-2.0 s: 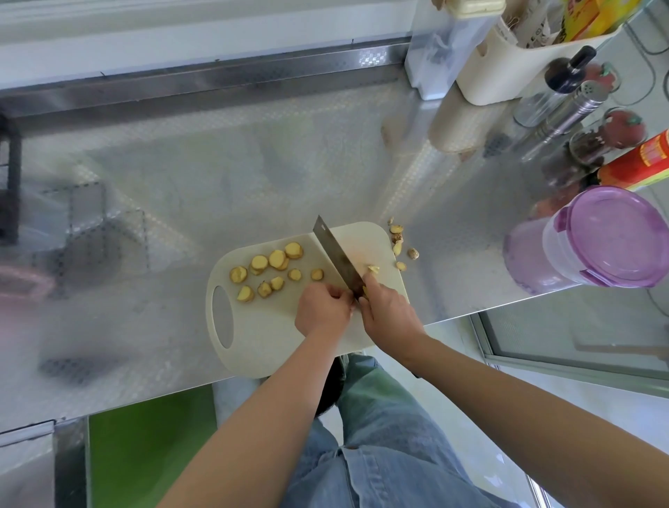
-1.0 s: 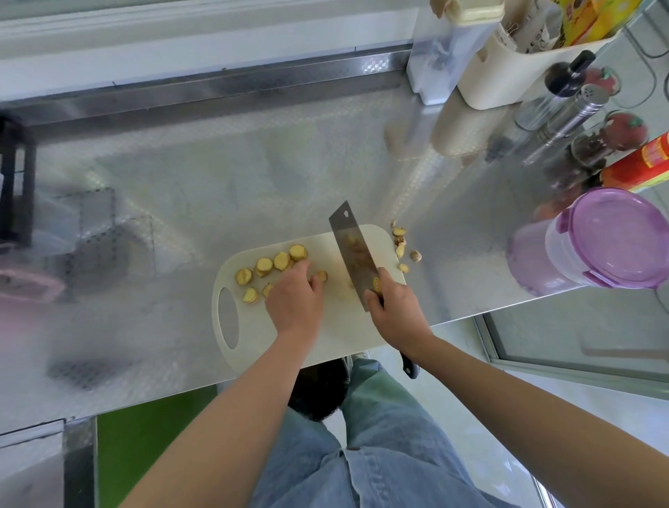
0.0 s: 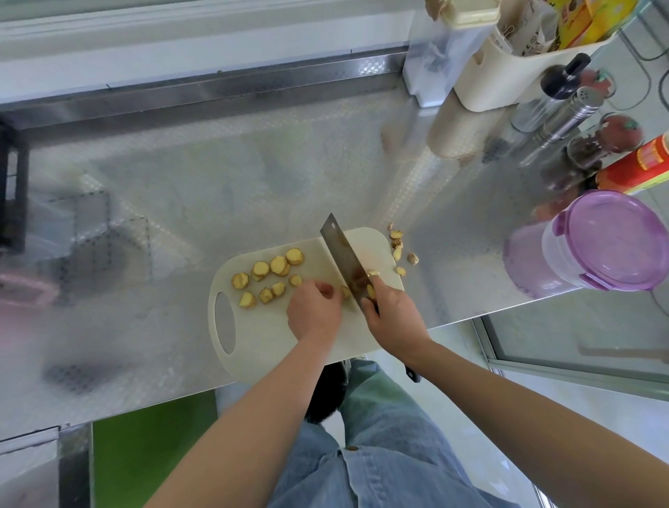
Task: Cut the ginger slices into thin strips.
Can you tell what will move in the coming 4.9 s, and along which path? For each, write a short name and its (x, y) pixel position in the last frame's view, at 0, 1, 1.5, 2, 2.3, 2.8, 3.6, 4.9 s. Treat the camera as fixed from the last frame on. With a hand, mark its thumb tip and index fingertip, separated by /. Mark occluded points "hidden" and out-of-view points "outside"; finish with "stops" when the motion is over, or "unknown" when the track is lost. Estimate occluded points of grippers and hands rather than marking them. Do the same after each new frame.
left hand: (339, 286)/(331, 288) (344, 288)/(341, 293) (343, 291)/(342, 293) (343, 290)/(343, 293) (344, 291)/(341, 293) (343, 292)/(343, 292) (342, 293)/(343, 294) (341, 294)/(343, 299)

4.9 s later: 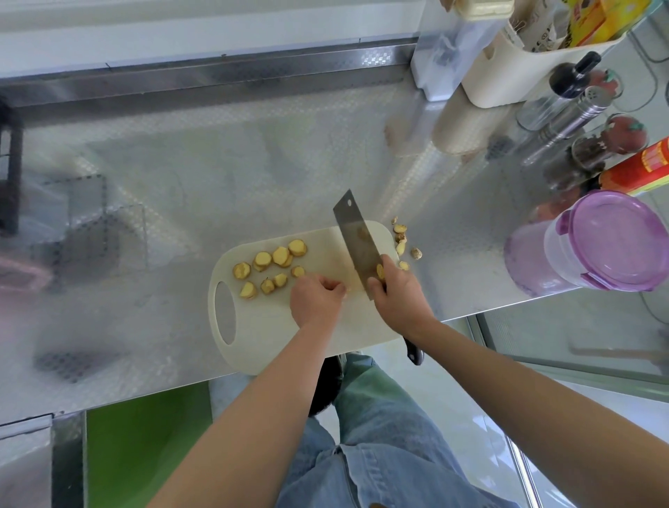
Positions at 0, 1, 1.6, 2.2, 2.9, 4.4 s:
cleaver with black handle: (359, 242) (355, 241) (355, 244) (348, 249) (339, 254) (339, 260)
round ginger slice: (298, 247) (300, 250) (347, 272) (345, 290) stops
left hand: (344, 287)/(345, 292) (297, 246)/(293, 243) (357, 272)/(344, 270) (341, 287)/(335, 290) (343, 287)/(338, 291) (344, 293)/(340, 294)
right hand: (375, 276)/(378, 274) (370, 275)/(374, 277) (372, 277)/(372, 270) (371, 284)/(372, 280) (363, 293)/(362, 284) (363, 294)/(364, 289)

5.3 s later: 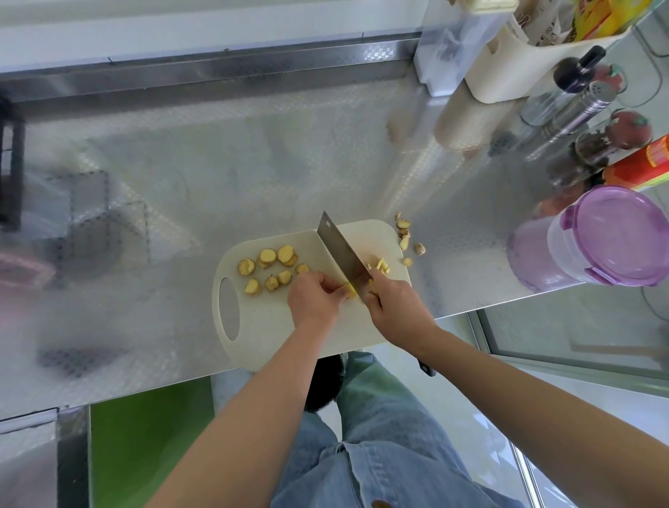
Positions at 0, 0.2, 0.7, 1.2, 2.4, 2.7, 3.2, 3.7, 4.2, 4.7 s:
cleaver with black handle: (345, 256) (345, 253) (340, 256) (340, 253) (335, 253) (342, 242) (332, 249) (337, 255) (331, 248) (338, 261)
left hand: (349, 289)/(344, 291) (348, 288)/(342, 291) (347, 289)/(342, 290) (346, 289)/(343, 291) (344, 289)/(343, 289) (342, 290)/(343, 290) (342, 292)/(343, 289) (339, 292)/(341, 289) (339, 292)/(339, 288) (321, 282)/(324, 283)
right hand: (371, 290)/(371, 290) (367, 289)/(369, 289) (364, 295)/(364, 286) (363, 288)/(363, 276) (357, 290)/(361, 286) (362, 277)/(365, 275) (354, 288)/(357, 283) (356, 291)/(359, 276) (350, 286)/(354, 285) (353, 297)/(356, 285)

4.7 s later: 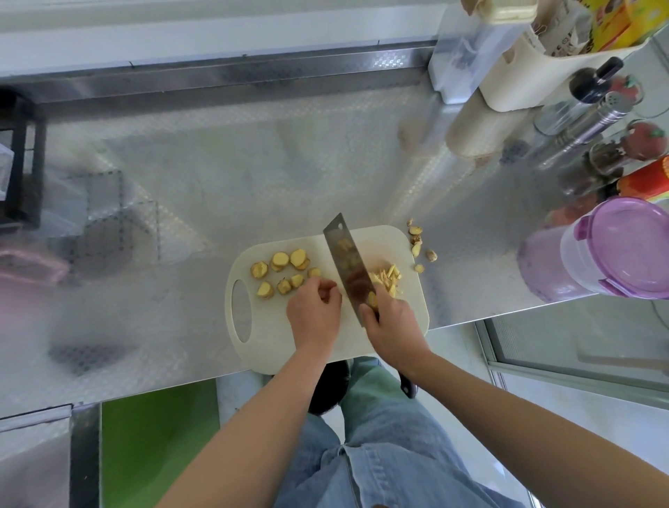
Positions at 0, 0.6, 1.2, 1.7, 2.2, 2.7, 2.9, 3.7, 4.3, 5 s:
cleaver with black handle: (350, 266) (367, 250) (370, 250) (367, 267) (353, 272) (355, 264) (355, 269) (351, 264) stops
thick ginger slice: (299, 258) (300, 254) (334, 258) (346, 297) (347, 299) (355, 301) stops
left hand: (333, 287)/(336, 287) (298, 252)/(296, 242) (339, 260)/(330, 256) (343, 303)/(344, 285) (350, 295)/(340, 296) (353, 298)/(347, 301) stops
right hand: (364, 302)/(368, 291) (379, 284)/(382, 281) (381, 283)/(382, 269) (382, 301)/(386, 299) (374, 306)/(377, 305) (378, 297)/(382, 300) (378, 303)/(385, 308) (373, 299)/(375, 298) stops

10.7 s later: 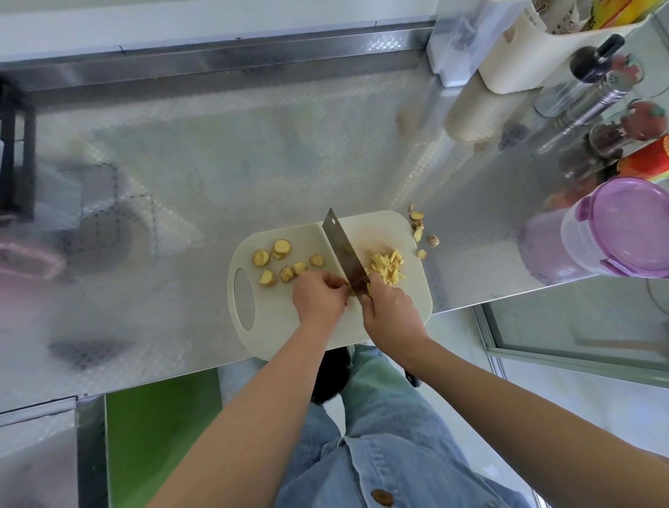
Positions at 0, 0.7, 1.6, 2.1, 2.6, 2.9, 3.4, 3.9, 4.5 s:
cleaver with black handle: (347, 253) (345, 261) (348, 255) (348, 238) (347, 261) (360, 247) (364, 238) (354, 233) (366, 242)
round ginger slice: (281, 248) (281, 248) (281, 248) (281, 248) (281, 248) (281, 248) (283, 248) (285, 248) (348, 282)
left hand: (351, 289)/(351, 290) (352, 289)/(351, 286) (346, 289)/(350, 288) (348, 288)/(350, 287) (321, 273)/(325, 275) (306, 257)/(304, 249) (303, 250)/(294, 246) (284, 245)/(281, 244) (346, 281)/(344, 277)
right hand: (365, 293)/(368, 292) (371, 304)/(369, 300) (363, 295)/(366, 285) (361, 275)/(364, 276) (361, 295)/(365, 289) (374, 283)/(376, 280) (377, 272)/(380, 274) (370, 266)/(376, 273) (378, 275)/(381, 275)

